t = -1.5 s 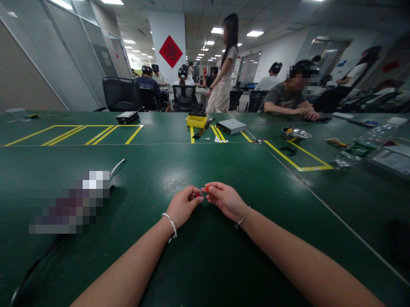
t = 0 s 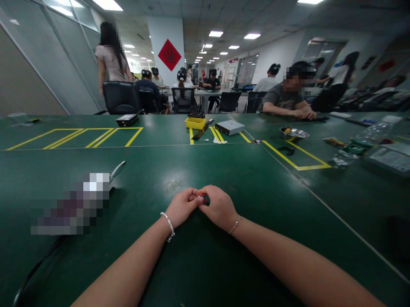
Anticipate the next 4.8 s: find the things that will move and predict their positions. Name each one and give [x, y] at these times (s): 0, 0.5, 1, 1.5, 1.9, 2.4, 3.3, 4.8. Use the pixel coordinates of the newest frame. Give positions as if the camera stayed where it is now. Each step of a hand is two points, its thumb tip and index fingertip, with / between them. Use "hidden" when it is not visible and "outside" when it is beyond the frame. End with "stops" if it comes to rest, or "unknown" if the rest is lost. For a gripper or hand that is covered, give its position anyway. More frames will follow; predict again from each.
small dark module with metal connector: [200, 196] [228, 175] [268, 178] [303, 181] [303, 181] [272, 186] [206, 195] [193, 197]
small orange-red plastic cap: [203, 193] [239, 189] [270, 185] [297, 182] [297, 182] [297, 182] [297, 182] [205, 189]
left hand: [202, 199]/[202, 198] [200, 197]/[201, 191] [199, 200]/[202, 195] [201, 200]/[202, 188] [201, 200]/[201, 185] [202, 200]/[203, 190] [204, 200]/[206, 196] [199, 200]/[198, 195]
right hand: [201, 201]/[200, 197] [228, 178]/[229, 174] [298, 179]/[306, 181] [229, 183]/[226, 171] [258, 174]/[254, 166] [292, 179]/[290, 178] [209, 197]/[209, 194] [208, 191]/[211, 188]

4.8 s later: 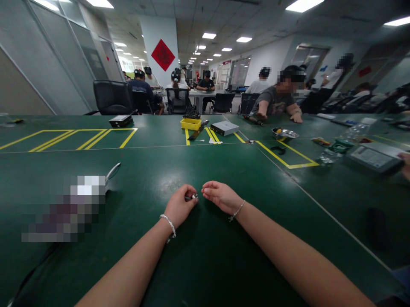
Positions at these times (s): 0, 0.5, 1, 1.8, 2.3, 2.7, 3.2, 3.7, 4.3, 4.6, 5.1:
small dark module with metal connector: [191, 197] [194, 194] [194, 195] [193, 199] [281, 177] [285, 179] [291, 183] [267, 182] [238, 180] [223, 180] [196, 197]
small orange-red plastic cap: [204, 188] [211, 187] [199, 191] hidden hidden hidden [284, 181] stops
right hand: [205, 190]/[208, 187] [208, 186]/[206, 186] [199, 191]/[199, 192] [198, 196]/[200, 195] [281, 175]/[281, 176] [287, 173]/[287, 171] [209, 200]/[202, 189] [285, 181]/[279, 177] [277, 173]/[273, 171] [226, 181]/[223, 180] [234, 180]/[231, 172]

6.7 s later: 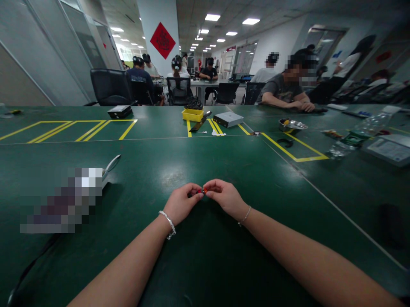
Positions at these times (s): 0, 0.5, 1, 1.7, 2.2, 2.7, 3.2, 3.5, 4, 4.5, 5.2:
small dark module with metal connector: [200, 192] [198, 189] [198, 189] [196, 185] [196, 186] [196, 187] [199, 189] [203, 191] [289, 172] [295, 173] [304, 175]
small orange-red plastic cap: [204, 190] [201, 185] [200, 185] [198, 179] [199, 178] [198, 178] [202, 181] [207, 187] hidden hidden hidden
right hand: [207, 195]/[204, 189] [209, 195]/[202, 183] [207, 200]/[200, 182] [204, 204]/[199, 181] [205, 204]/[200, 181] [206, 203]/[199, 181] [208, 197]/[201, 181] [206, 196]/[200, 191] [291, 172]/[289, 172] [295, 171]/[298, 167] [272, 167]/[270, 160]

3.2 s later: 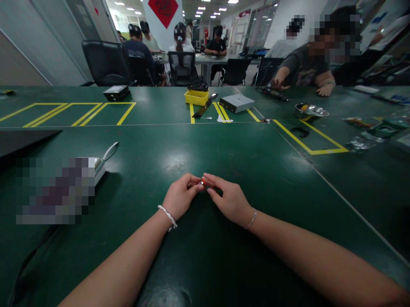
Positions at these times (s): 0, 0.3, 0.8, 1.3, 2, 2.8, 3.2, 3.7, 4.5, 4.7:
small dark module with metal connector: [201, 184] [205, 187] [302, 166] [310, 168] [321, 171] hidden hidden [206, 187] [201, 186] [202, 186]
small orange-red plastic cap: [204, 181] [210, 187] hidden hidden hidden hidden [309, 169] [298, 166] [289, 165] [287, 163]
left hand: [202, 186]/[200, 184] [206, 191]/[203, 188] [203, 189]/[204, 185] [202, 189]/[205, 186] [205, 195]/[207, 179] [205, 194]/[209, 183] [210, 191]/[212, 190] [208, 186]/[208, 189] [207, 193]/[209, 186] [207, 193]/[209, 186]
right hand: [211, 192]/[203, 174] [208, 190]/[201, 185] [304, 166]/[302, 165] [309, 165]/[313, 160] [284, 160]/[282, 152] [297, 161]/[294, 159] [214, 190]/[207, 187] [295, 164]/[293, 156] [294, 167]/[290, 166] [289, 167]/[284, 161]

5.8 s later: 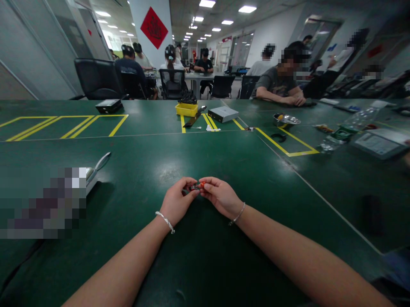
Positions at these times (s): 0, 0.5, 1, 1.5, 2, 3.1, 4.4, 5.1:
small dark module with metal connector: [192, 188] [192, 188] [193, 191] [190, 191] [191, 189] [281, 166] hidden [197, 189]
small orange-red plastic cap: [202, 184] [201, 182] [201, 185] [196, 185] [195, 186] hidden hidden [288, 174]
right hand: [204, 185]/[203, 182] [202, 185]/[201, 182] [200, 187]/[203, 187] [201, 184]/[195, 187] [200, 186]/[194, 188] [285, 166]/[283, 167] [280, 167]/[277, 163] [201, 190]/[199, 188]

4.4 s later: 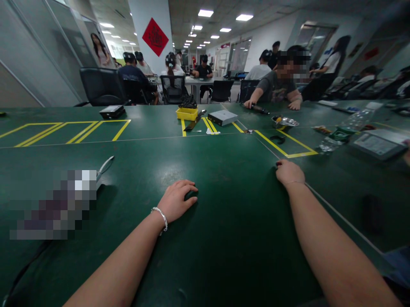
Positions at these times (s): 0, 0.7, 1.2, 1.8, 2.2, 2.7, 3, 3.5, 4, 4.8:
small dark module with metal connector: hidden [197, 191] [194, 193] [193, 193] [192, 192] [191, 191] [190, 188] [193, 187] [191, 185] [192, 190]
small orange-red plastic cap: hidden [284, 174] hidden hidden hidden hidden [202, 181] [199, 183] [199, 183] [196, 185]
left hand: [195, 198]/[197, 192] [196, 197]/[196, 187] [194, 196]/[194, 194] [193, 195]/[193, 193] [193, 194]/[194, 192] [191, 194]/[191, 190] [191, 190]/[192, 187] [193, 190]/[193, 186] [191, 188]/[191, 185] [195, 192]/[195, 189]
right hand: [278, 168]/[275, 165] [201, 192]/[199, 190] [255, 162]/[262, 158] [265, 168]/[273, 168] [249, 167]/[249, 170] [207, 189]/[203, 183] [204, 184]/[202, 182] [200, 186]/[199, 183] [201, 183]/[198, 182] [195, 185]/[195, 188]

